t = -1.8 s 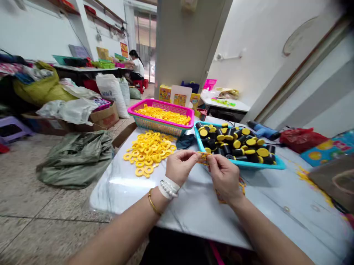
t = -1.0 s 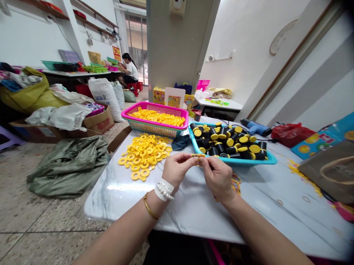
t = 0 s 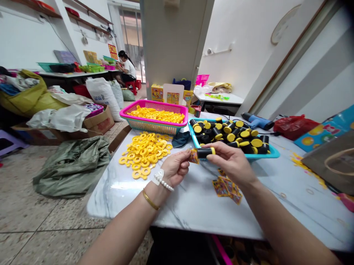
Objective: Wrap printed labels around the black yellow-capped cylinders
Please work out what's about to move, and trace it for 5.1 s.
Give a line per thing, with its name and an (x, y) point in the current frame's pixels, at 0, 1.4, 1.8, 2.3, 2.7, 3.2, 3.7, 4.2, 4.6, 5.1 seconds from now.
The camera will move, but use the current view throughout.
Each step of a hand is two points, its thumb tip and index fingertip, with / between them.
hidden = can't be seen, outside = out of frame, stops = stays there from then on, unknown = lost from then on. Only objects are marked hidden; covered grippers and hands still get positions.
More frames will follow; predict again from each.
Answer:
printed yellow label sleeve: (194, 155) (196, 156) (195, 156) (195, 159) (196, 159) (199, 159) (206, 172) (238, 236) hidden hidden
black yellow-capped cylinder: (206, 152) (206, 156) (204, 158) (198, 160) (198, 160) (200, 160) (208, 174) (239, 238) hidden hidden
left hand: (193, 150)/(190, 154) (194, 150)/(191, 154) (196, 149)/(192, 151) (206, 160)/(200, 161) (205, 161)/(201, 158) (205, 163)/(205, 153) (210, 166)/(205, 174) (243, 218)/(230, 227) (215, 166)/(209, 174) (206, 163)/(203, 168)
right hand: (209, 155)/(205, 148) (205, 162)/(204, 153) (204, 164)/(204, 152) (201, 165)/(196, 152) (205, 165)/(204, 155) (205, 164)/(203, 161) (214, 178)/(213, 173) (237, 263)/(238, 260) (276, 256)/(259, 244) (209, 145)/(219, 143)

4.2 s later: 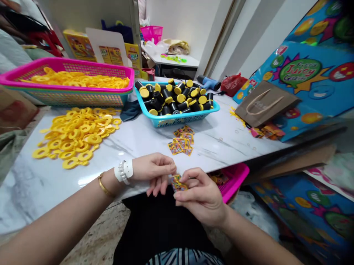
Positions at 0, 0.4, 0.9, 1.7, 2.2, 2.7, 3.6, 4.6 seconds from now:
printed yellow label sleeve: hidden hidden hidden (175, 147) (159, 128) (157, 130) (156, 130) (146, 131)
black yellow-capped cylinder: hidden hidden hidden (196, 146) (172, 139) (165, 141) (163, 145) (161, 128)
left hand: (181, 168)/(175, 179) (160, 131)/(157, 141) (152, 131)/(151, 137) (169, 146)/(168, 149) (159, 135)/(154, 128) (138, 123)/(142, 132) (150, 129)/(149, 130) (145, 126)/(145, 129)
right hand: (178, 202)/(175, 201) (209, 183)/(198, 180) (159, 113)/(168, 108) (192, 146)/(186, 141) (158, 134)/(162, 139) (158, 132)/(158, 142) (157, 135)/(157, 145) (160, 133)/(160, 121)

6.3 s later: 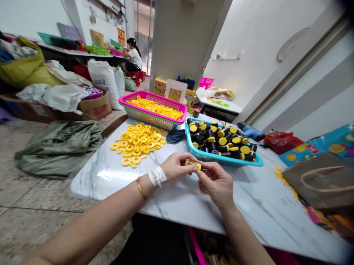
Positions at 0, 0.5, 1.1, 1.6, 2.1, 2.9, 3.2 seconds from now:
printed yellow label sleeve: (192, 165) (192, 163) (191, 166) (202, 176) hidden hidden hidden
black yellow-capped cylinder: (194, 166) (194, 165) (194, 169) (203, 177) hidden hidden hidden
black yellow-capped cylinder: hidden hidden hidden hidden hidden (229, 152) (209, 183)
left hand: (202, 169)/(200, 166) (199, 163)/(193, 164) (196, 157)/(194, 171) (198, 158)/(199, 170) (213, 166)/(205, 173) (193, 162)/(192, 167) (193, 159)/(192, 164)
right hand: (198, 171)/(199, 165) (195, 168)/(195, 166) (196, 170)/(196, 167) (214, 178)/(212, 175) (238, 184)/(234, 187) (222, 150)/(226, 148) (212, 174)/(205, 172)

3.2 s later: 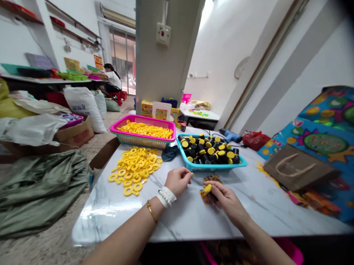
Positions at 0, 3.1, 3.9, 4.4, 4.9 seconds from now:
printed yellow label sleeve: hidden (207, 185) (212, 177) (207, 175) (208, 176)
left hand: (192, 173)/(192, 178) (205, 187)/(206, 188) (210, 182)/(210, 186) (207, 177)/(205, 182) (209, 173)/(207, 178)

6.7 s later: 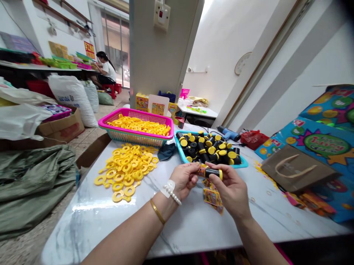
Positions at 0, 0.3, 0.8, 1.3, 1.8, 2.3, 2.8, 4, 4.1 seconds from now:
printed yellow label sleeve: (202, 170) (205, 170) (200, 173) (216, 194) (223, 200) (224, 205) (220, 210) (240, 249) (238, 239)
black yellow-capped cylinder: (213, 173) (215, 173) (207, 175) (219, 195) (224, 201) (226, 206) (220, 211) (240, 248) (238, 238)
left hand: (200, 164)/(201, 167) (203, 165)/(202, 169) (216, 174)/(207, 172) (224, 188)/(217, 189) (231, 197)/(225, 196) (233, 201)/(221, 204) (229, 199)/(222, 205) (224, 205)/(213, 200) (225, 211)/(216, 206)
right hand: (211, 174)/(213, 168) (210, 175)/(214, 168) (208, 180)/(210, 167) (224, 202)/(223, 193) (227, 208)/(229, 200) (233, 215)/(226, 203) (224, 215)/(225, 209) (256, 248)/(249, 235) (253, 243)/(247, 228)

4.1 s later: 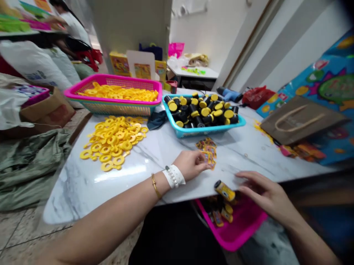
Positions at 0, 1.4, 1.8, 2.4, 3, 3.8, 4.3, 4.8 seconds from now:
printed yellow label sleeve: hidden (199, 155) (196, 150) (191, 140) (202, 142) (199, 142) (190, 131) (177, 125)
left hand: (213, 171)/(206, 168) (198, 155)/(197, 158) (197, 156)/(191, 154) (193, 143)/(191, 147) (192, 135)/(192, 143) (202, 144)/(195, 144) (192, 132)/(186, 137) (176, 122)/(173, 127)
right hand: (238, 193)/(234, 182) (227, 174)/(221, 163) unknown

